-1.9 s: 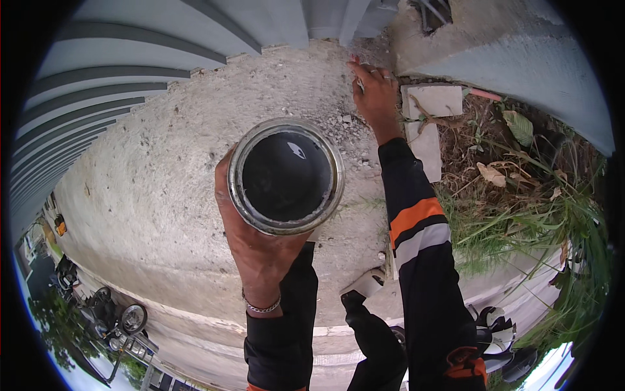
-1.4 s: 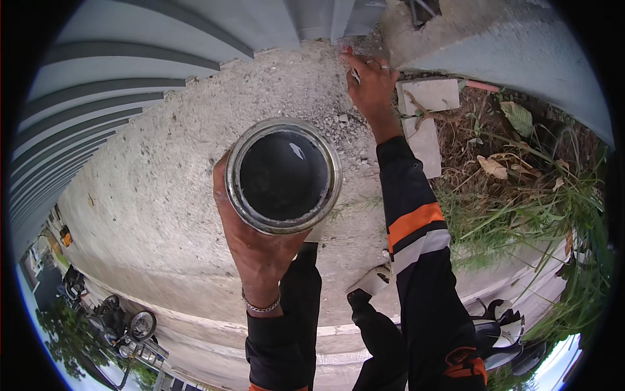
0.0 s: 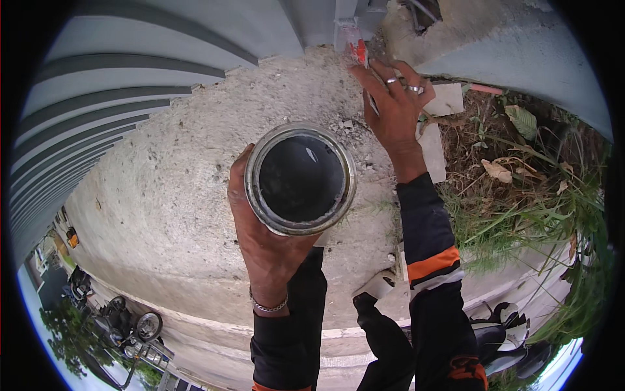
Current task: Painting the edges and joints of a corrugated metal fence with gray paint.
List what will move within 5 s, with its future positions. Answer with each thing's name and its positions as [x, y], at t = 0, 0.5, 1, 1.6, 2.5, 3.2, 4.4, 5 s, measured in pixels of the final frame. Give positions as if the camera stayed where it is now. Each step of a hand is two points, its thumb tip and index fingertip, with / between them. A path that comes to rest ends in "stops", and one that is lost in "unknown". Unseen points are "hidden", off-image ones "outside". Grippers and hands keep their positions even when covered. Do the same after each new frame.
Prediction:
open metal can of gray paint: [300, 179] [289, 176] [272, 176] [230, 186] [198, 185] [137, 267] [126, 235] [125, 234]
small red-handled paintbrush: [361, 59] [366, 77] [340, 88] [262, 75] [266, 106] [242, 176] [153, 121] [160, 125]
left hand: [334, 219]/[253, 155] [324, 213]/[241, 156] [307, 210]/[222, 160] [270, 217]/[190, 177] [230, 200]/[174, 180] [159, 279]/[123, 261] [135, 236]/[127, 235] [132, 237]/[126, 234]
right hand: [366, 94]/[351, 73] [361, 97]/[359, 80] [346, 91]/[342, 85] [258, 74]/[260, 69] [277, 98]/[276, 96] [254, 174]/[252, 167] [152, 126]/[159, 117] [157, 124]/[163, 117]

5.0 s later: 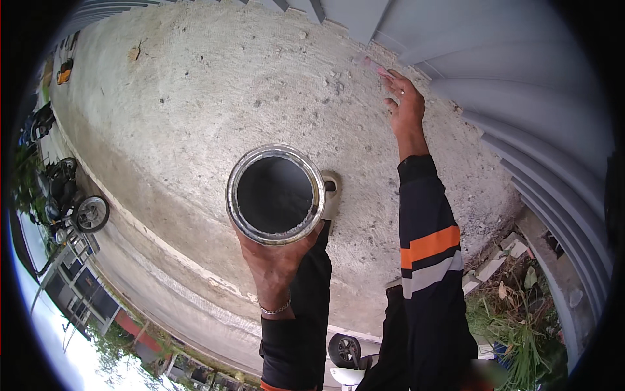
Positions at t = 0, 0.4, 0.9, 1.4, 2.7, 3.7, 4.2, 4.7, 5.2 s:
open metal can of gray paint: [275, 195] [262, 189] [240, 178] [240, 170] [184, 182] [114, 123] [111, 116] [110, 109] [110, 107]
small red-handled paintbrush: [384, 73] [346, 37] [331, 47] [312, 21] [307, 120] [237, 5] [240, 8] [227, 26] [208, 9]
left hand: [318, 223]/[269, 190] [299, 215]/[255, 187] [274, 208]/[212, 178] [269, 202]/[213, 168] [206, 194]/[169, 180] [126, 125]/[110, 126] [123, 120]/[107, 120] [122, 111]/[106, 113] [119, 109]/[106, 111]
right hand: [393, 75]/[387, 66] [345, 43]/[347, 37] [335, 48]/[337, 43] [311, 28]/[314, 23] [314, 125]/[321, 117] [226, 13]/[244, 7] [235, 11]/[251, 6] [226, 24]/[240, 22] [204, 10]/[216, 6]

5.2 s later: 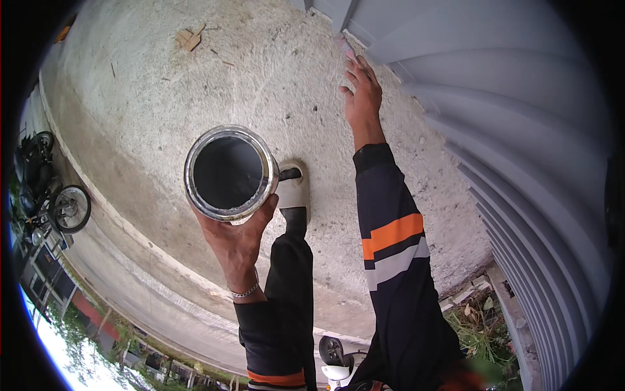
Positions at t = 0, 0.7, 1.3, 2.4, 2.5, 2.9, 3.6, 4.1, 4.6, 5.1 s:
open metal can of gray paint: [229, 173] [228, 172] [222, 173] [207, 152] [202, 150] [183, 141] [183, 122] [174, 124] [176, 128] [166, 169]
small red-handled paintbrush: [351, 54] [335, 62] [342, 45] [313, 38] [304, 43] outside outside outside outside [303, 130]
left hand: [274, 198]/[207, 169] [272, 200]/[205, 168] [263, 196]/[204, 172] [239, 173]/[185, 145] [231, 171]/[181, 146] [209, 155]/[163, 138] [206, 139]/[166, 121] [197, 137]/[161, 120] [196, 144]/[159, 127] [184, 199]/[147, 161]
right hand: [353, 59]/[354, 52] [332, 73]/[335, 56] [335, 68]/[333, 52] [315, 43]/[321, 33] [303, 49]/[310, 38] outside outside outside outside [318, 140]/[321, 131]

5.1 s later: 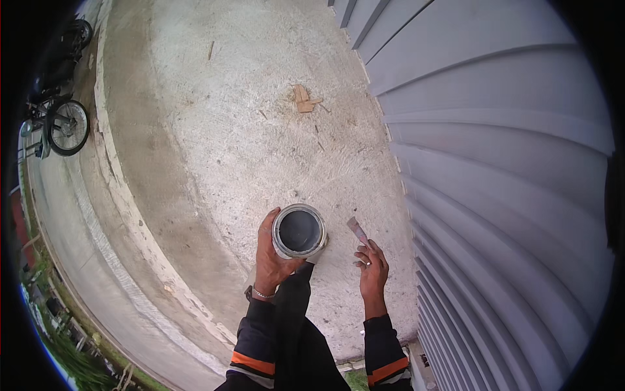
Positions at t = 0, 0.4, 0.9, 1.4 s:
open metal can of gray paint: [299, 231] [298, 249] [171, 318] [42, 273]
small red-handled paintbrush: [361, 236] [386, 295] outside hidden
left hand: [309, 255]/[276, 212] [300, 277]/[275, 221] [191, 334]/[119, 276] unknown
right hand: [371, 247]/[367, 238] [394, 324]/[389, 311] outside unknown

